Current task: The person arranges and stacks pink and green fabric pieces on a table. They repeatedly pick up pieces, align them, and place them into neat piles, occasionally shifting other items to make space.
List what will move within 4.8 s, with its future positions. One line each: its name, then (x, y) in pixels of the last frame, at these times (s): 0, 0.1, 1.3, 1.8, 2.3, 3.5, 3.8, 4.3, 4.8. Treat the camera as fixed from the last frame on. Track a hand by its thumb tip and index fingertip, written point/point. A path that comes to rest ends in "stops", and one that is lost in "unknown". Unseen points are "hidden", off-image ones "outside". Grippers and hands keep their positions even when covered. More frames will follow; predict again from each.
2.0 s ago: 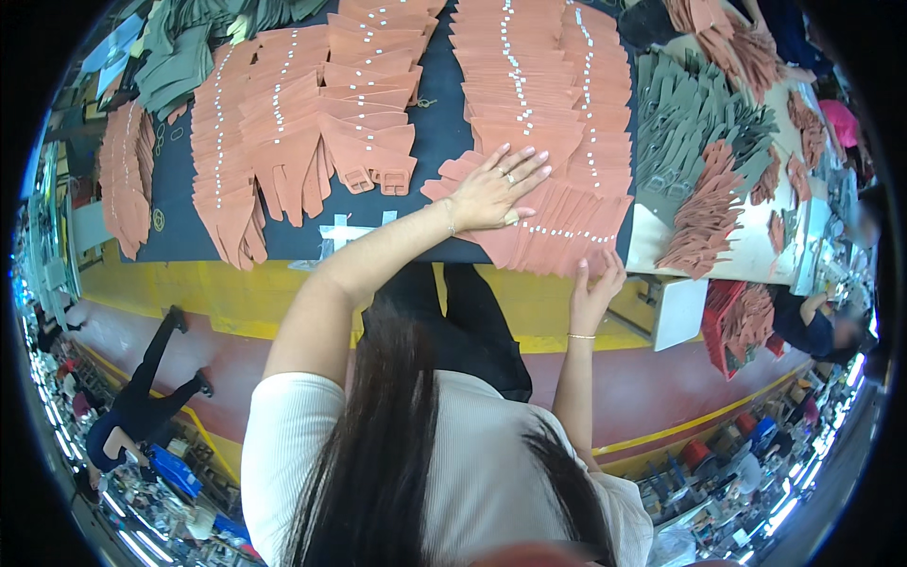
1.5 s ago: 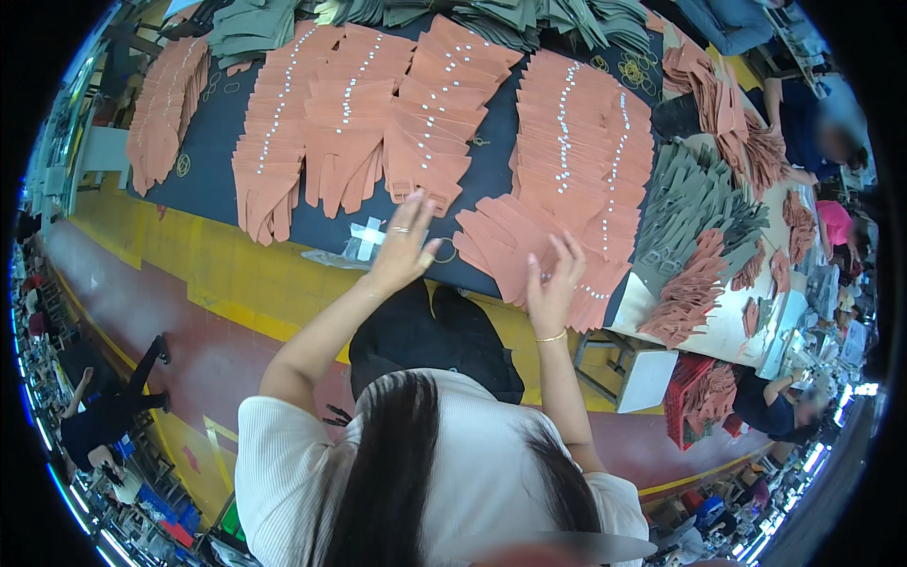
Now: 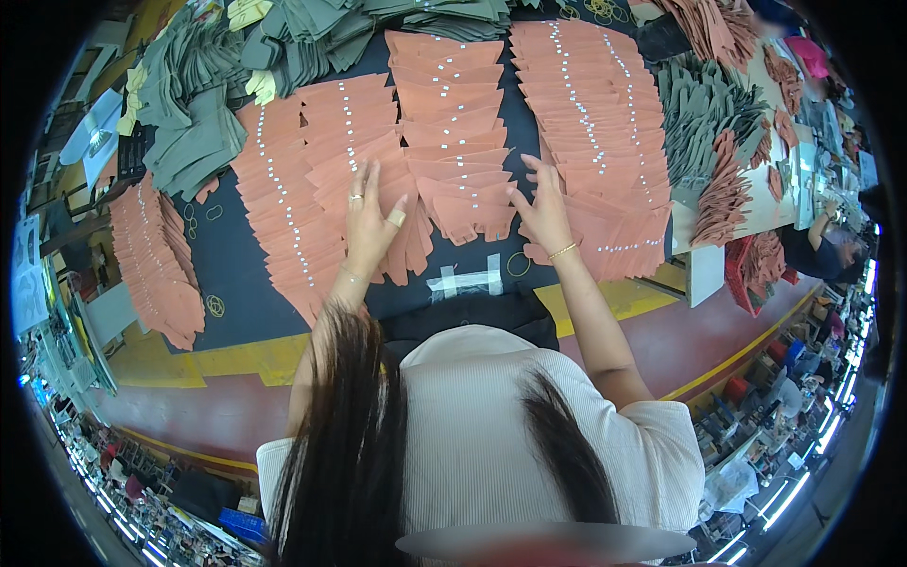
fanned row of pink fabric pieces: (357, 159) (357, 159) (357, 159) (357, 159) (357, 159) (371, 167) (365, 169) (365, 170) (367, 176)
left hand: (405, 200)/(376, 161) (404, 201)/(377, 163) (400, 176)/(375, 147) (399, 173)/(373, 145) (322, 202)/(290, 191) (373, 229)/(331, 211) stops
right hand: (510, 191)/(525, 156) (510, 194)/(526, 159) (479, 293)/(490, 269) (478, 293)/(489, 266) (468, 261)/(480, 256) (357, 105)/(374, 94) (358, 101)/(362, 97) (376, 147)/(373, 108) (377, 166)/(380, 129)

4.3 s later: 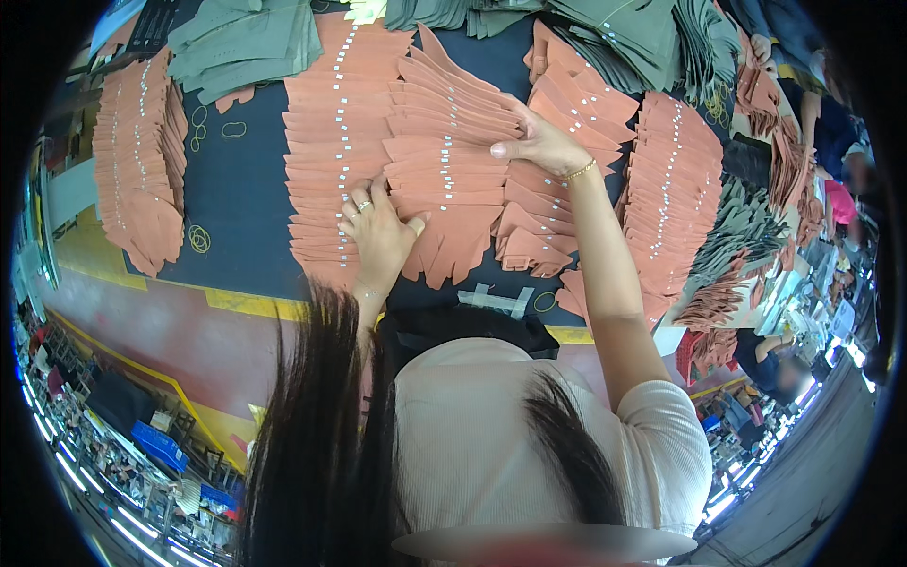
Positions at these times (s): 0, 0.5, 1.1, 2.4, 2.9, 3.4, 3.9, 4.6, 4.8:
fanned row of pink fabric pieces: (448, 159) (445, 164) (443, 169) (432, 193) (499, 206) (543, 301) (540, 282) (543, 289) (543, 293)
left hand: (424, 218)/(381, 178) (423, 216)/(381, 179) (424, 215)/(381, 177) (412, 229)/(382, 193) (417, 246)/(390, 165) (492, 314)/(524, 262) (513, 281)/(532, 239) (522, 284)/(541, 251) (521, 286)/(545, 251)
right hand: (485, 150)/(485, 94) (473, 167)/(476, 117) (464, 169)/(457, 112) (487, 244)/(478, 179) (542, 314)/(565, 243) (541, 337)/(568, 294) (534, 308)/(553, 284) (549, 322)/(556, 303) (547, 339)/(554, 326)

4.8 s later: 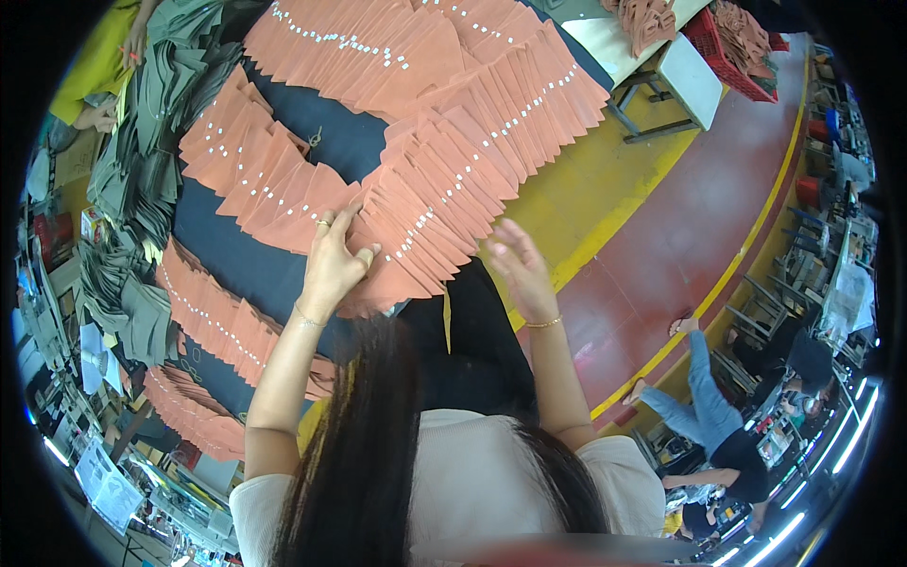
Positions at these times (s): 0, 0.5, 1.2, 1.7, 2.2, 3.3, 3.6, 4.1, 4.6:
fanned row of pink fabric pieces: (425, 220) (412, 228) (388, 248) stops
left hand: (374, 249)/(357, 203) (380, 256)/(357, 219) (377, 247)/(348, 219) (386, 240)/(354, 211) (383, 245)/(353, 216) (391, 251)/(371, 215) stops
right hand: (498, 245)/(502, 223) (466, 241)/(476, 202) (413, 224)/(405, 182) (417, 215)/(414, 170) (381, 241)/(359, 210) (397, 237)/(377, 206) stops

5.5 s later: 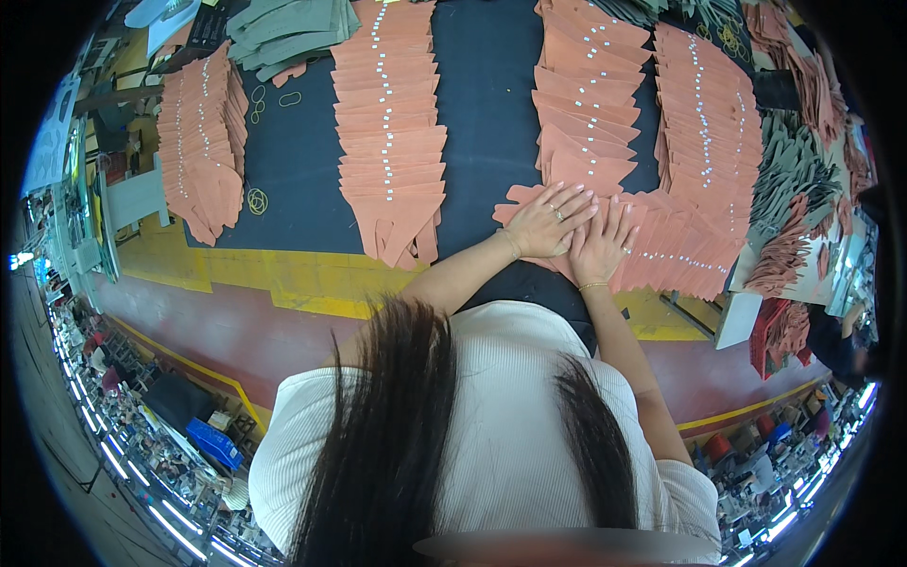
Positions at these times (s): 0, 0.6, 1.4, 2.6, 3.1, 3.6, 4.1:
left hand: (569, 234)/(595, 205) (570, 234)/(595, 206) (480, 134)/(482, 92) (414, 16)/outside (418, 13)/outside (426, 26)/(403, 5) (423, 22)/(390, 5)
right hand: (579, 223)/(595, 200) (580, 224)/(597, 199) (580, 228)/(596, 201) (435, 12)/outside (412, 1)/outside (431, 11)/outside (399, 11)/(396, 8)

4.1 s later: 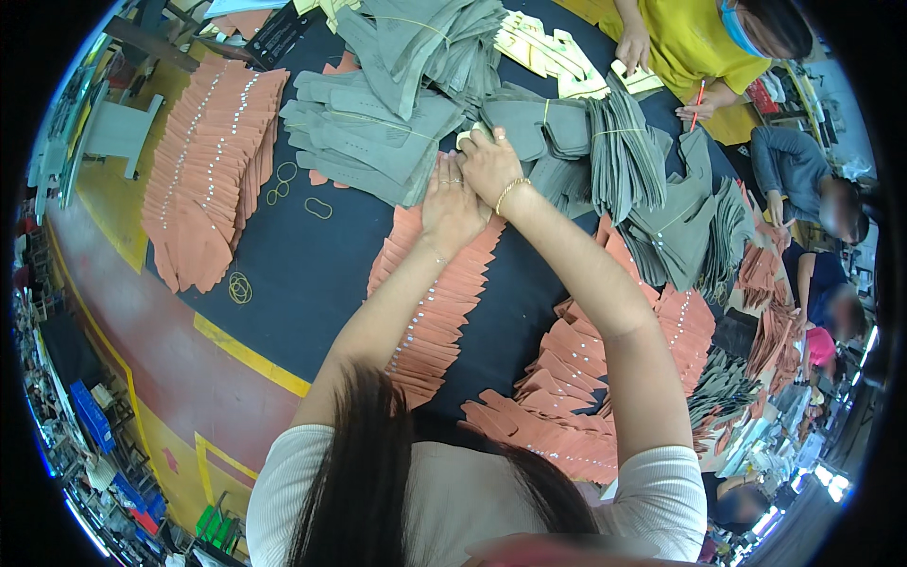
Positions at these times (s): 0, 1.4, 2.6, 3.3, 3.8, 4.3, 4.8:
left hand: (483, 194)/(463, 155) (480, 184)/(466, 158) (460, 192)/(457, 164) (448, 192)/(455, 171) (384, 363)/(361, 325) (387, 377)/(330, 326) (401, 372)/(362, 314)
right hand: (468, 168)/(466, 159) (519, 212)/(520, 202) (462, 217)/(475, 193) (449, 239)/(461, 184) (452, 236)/(473, 187) (458, 223)/(484, 183) (459, 224)/(484, 184)

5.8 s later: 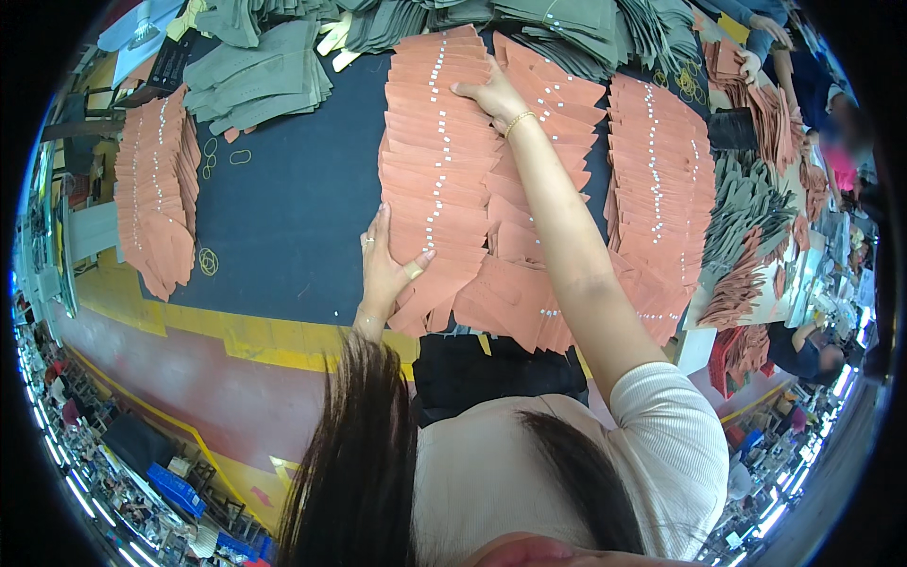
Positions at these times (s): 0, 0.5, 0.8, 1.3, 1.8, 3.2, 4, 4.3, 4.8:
fanned row of pink fabric pieces: (527, 305) (527, 305) (527, 305) (527, 305) (527, 305) (514, 290) (523, 290) (523, 293) (519, 286)
left hand: (431, 256)/(383, 204) (419, 250)/(375, 204) (474, 268)/(486, 237) (446, 287)/(460, 256) (435, 325)/(437, 296) (458, 303)/(456, 275) (499, 268)/(500, 257) (497, 268)/(497, 261) (503, 261)/(506, 248)
right hand: (448, 87)/(477, 54) (564, 40)/outside (635, 258)/(636, 249) (529, 314)/(542, 302) (517, 300)/(530, 292) (539, 313)/(551, 296) (518, 339)/(523, 336) (503, 332)/(508, 333) (495, 323)/(504, 320)

